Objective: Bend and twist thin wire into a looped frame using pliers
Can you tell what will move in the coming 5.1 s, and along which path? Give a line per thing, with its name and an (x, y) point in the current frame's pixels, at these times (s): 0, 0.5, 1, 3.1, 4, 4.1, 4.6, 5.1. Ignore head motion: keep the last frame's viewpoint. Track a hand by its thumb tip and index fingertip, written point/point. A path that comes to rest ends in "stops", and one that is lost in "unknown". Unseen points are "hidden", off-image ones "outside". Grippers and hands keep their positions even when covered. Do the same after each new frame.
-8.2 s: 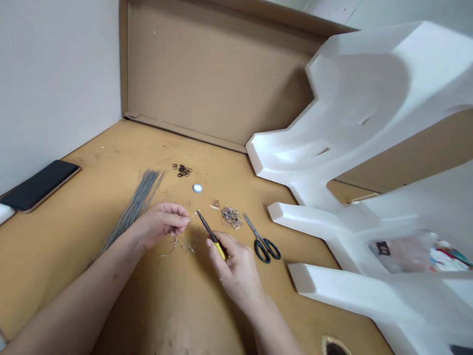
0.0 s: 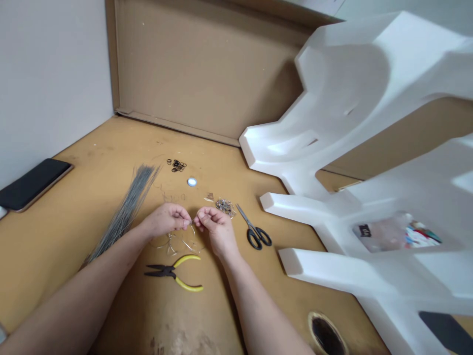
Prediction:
yellow-handled needle-nose pliers: (174, 272) (174, 272) (174, 272) hidden (219, 208) (215, 206) (204, 214) (203, 218)
thin looped wire frame: (182, 237) (182, 235) (184, 235) (180, 229) (174, 226) stops
left hand: (187, 224)/(189, 223) (189, 223)/(190, 221) (192, 220)/(191, 221) (188, 207)/(183, 208) (179, 198)/(176, 200) (179, 199)/(177, 201) (181, 201)/(178, 203) (182, 207)/(179, 210)

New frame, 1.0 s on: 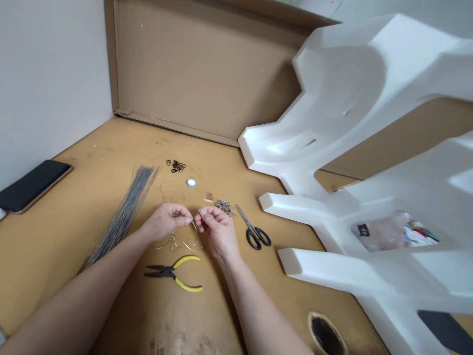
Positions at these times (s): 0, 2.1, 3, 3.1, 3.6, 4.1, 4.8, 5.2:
yellow-handled needle-nose pliers: (174, 272) hidden (218, 209) (214, 207) (203, 214) (202, 218) stops
thin looped wire frame: (183, 236) (180, 230) (173, 227) stops
left hand: (192, 221)/(191, 222) (188, 208)/(183, 208) (179, 199)/(176, 201) (179, 200)/(176, 202) (180, 201)/(178, 204) (182, 207)/(178, 210) (180, 210)/(177, 214) (180, 212)/(176, 215)

